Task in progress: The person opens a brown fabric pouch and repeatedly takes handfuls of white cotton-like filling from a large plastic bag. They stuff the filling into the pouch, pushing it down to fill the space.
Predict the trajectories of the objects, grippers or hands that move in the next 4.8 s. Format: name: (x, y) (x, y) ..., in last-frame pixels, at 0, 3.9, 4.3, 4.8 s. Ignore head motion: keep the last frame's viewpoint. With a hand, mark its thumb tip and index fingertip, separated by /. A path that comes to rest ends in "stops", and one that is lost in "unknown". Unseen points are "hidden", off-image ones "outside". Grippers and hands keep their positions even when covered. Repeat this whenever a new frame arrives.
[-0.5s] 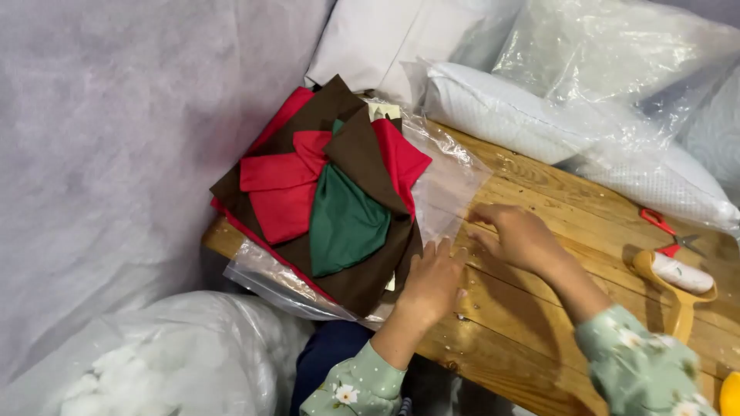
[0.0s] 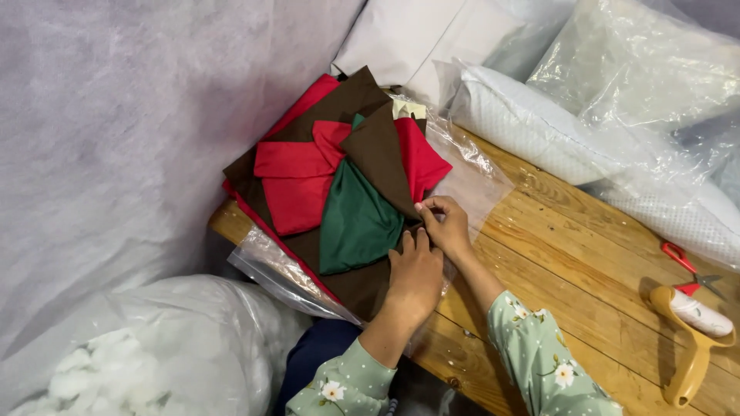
brown fabric pouch: (379, 173) (659, 341) (653, 348) (669, 349)
small red fabric pouch: (298, 176) (437, 248) (438, 241) (366, 166)
left hand: (440, 284)/(434, 255) (426, 226)/(398, 170) (419, 232)/(421, 232) (391, 187)/(383, 174)
right hand: (418, 206)/(419, 205) outside outside outside

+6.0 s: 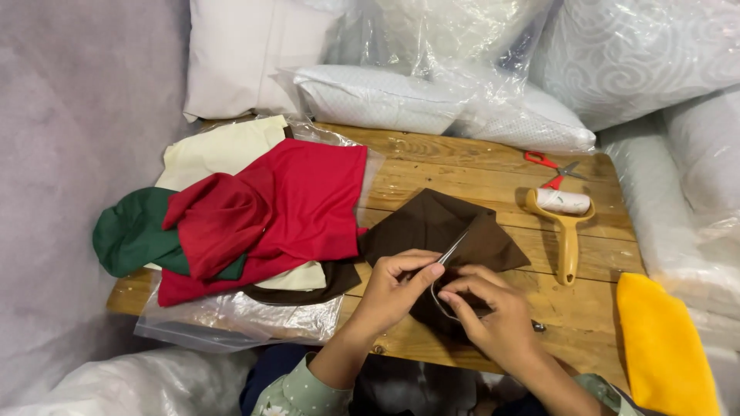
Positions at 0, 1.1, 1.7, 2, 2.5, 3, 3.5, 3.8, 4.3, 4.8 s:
brown fabric pouch: (445, 254) (440, 285) (420, 245) (436, 262) (475, 253) (412, 239) (416, 268) (485, 265) (454, 245) (442, 261)
left hand: (442, 268)/(450, 263) (414, 262)/(427, 273) (313, 223)/(345, 204) (314, 220)/(328, 196) (376, 245)/(381, 204) (323, 210)/(318, 174) (304, 223)/(306, 172) (343, 269)/(363, 182) (320, 224)/(325, 172) (360, 213)/(373, 207)
right hand: (442, 293)/(444, 294) (455, 300)/(478, 233) (542, 252)/(523, 218) (542, 275)/(531, 275) (583, 239)/(566, 213) (482, 271)/(477, 240) (547, 244)/(517, 240) (671, 235)/(606, 208) (608, 226)/(565, 215) (529, 223)/(533, 222)

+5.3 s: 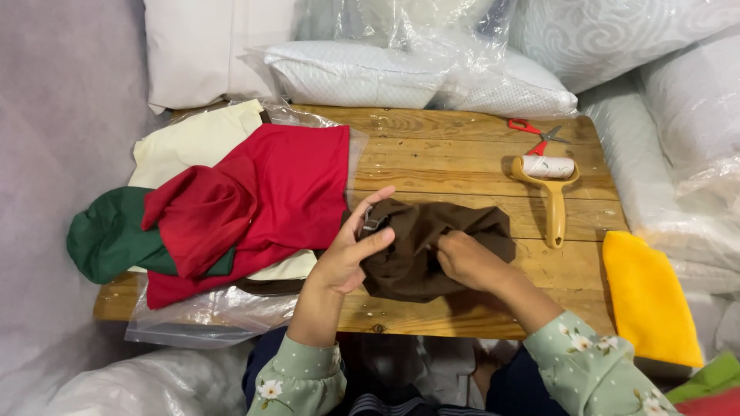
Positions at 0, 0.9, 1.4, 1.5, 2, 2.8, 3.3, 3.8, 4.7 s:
brown fabric pouch: (430, 245) (413, 260) (438, 261) (438, 265) (434, 271) (425, 260) (395, 249) stops
left hand: (393, 233)/(385, 189) (393, 257)/(399, 239) (364, 285)/(380, 255) (366, 283)/(381, 255) (400, 316)/(416, 260) (394, 278)/(392, 233) (370, 273)/(359, 246) outside outside
right hand: (438, 253)/(441, 260) (441, 257)/(430, 254) (457, 282)/(470, 241) (453, 281)/(459, 239) (457, 323)/(431, 255) (456, 286)/(450, 245) (413, 301)/(393, 262) outside outside

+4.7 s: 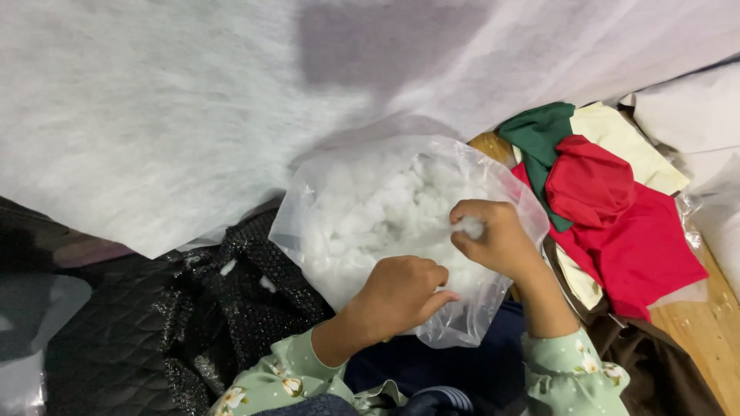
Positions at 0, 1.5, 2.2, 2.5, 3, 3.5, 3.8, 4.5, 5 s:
brown fabric pouch: (653, 370) (653, 370) (653, 370) (653, 370) outside outside stops
small handful of white filling: (468, 226) outside (673, 407) (650, 387) (645, 405) outside outside outside outside
left hand: (457, 299)/(432, 290) outside outside/(667, 405) (635, 393)/(625, 378) (634, 390)/(642, 380) outside (655, 377)/(683, 380) outside (682, 401)/(702, 401)
right hand: (460, 234)/(454, 226) outside outside outside outside outside outside outside outside

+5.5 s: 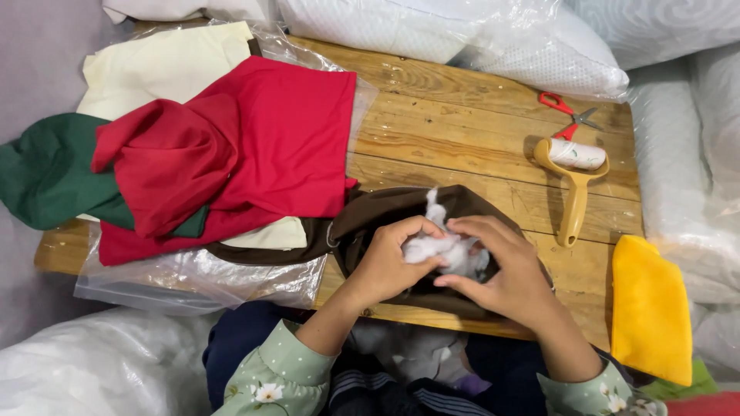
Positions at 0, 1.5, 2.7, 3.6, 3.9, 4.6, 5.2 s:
small handful of white filling: (445, 248) (445, 251) (442, 245) (448, 248) (447, 246) (443, 232) (443, 232)
left hand: (438, 257)/(444, 239) (437, 248)/(442, 228) (414, 237)/(419, 229) (424, 249)/(431, 239) (419, 247)/(418, 228) (391, 276)/(380, 265) outside
right hand: (441, 274)/(451, 226) (461, 249)/(460, 237) (465, 229)/(460, 213) (449, 279)/(438, 251) (471, 259)/(464, 226) (477, 192)/(475, 186) outside

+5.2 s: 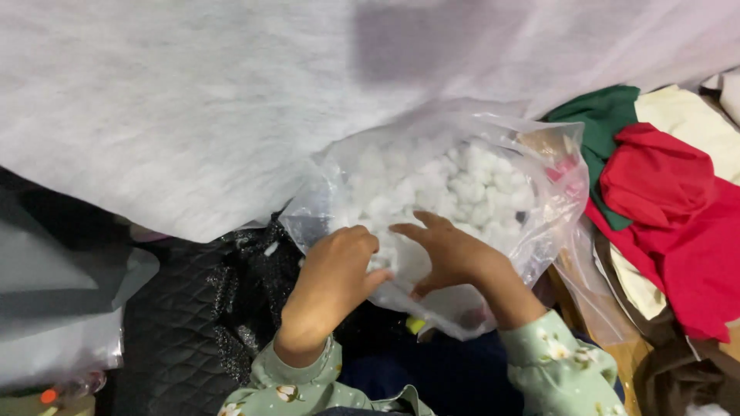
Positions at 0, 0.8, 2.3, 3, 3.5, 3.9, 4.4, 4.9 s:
large handful of white filling: hidden (561, 221) outside outside outside outside outside (713, 396)
left hand: (386, 274)/(373, 255) (481, 305)/(461, 209) outside outside outside outside outside outside
right hand: (419, 293)/(398, 229) (561, 198)/(575, 178) outside outside outside outside outside outside

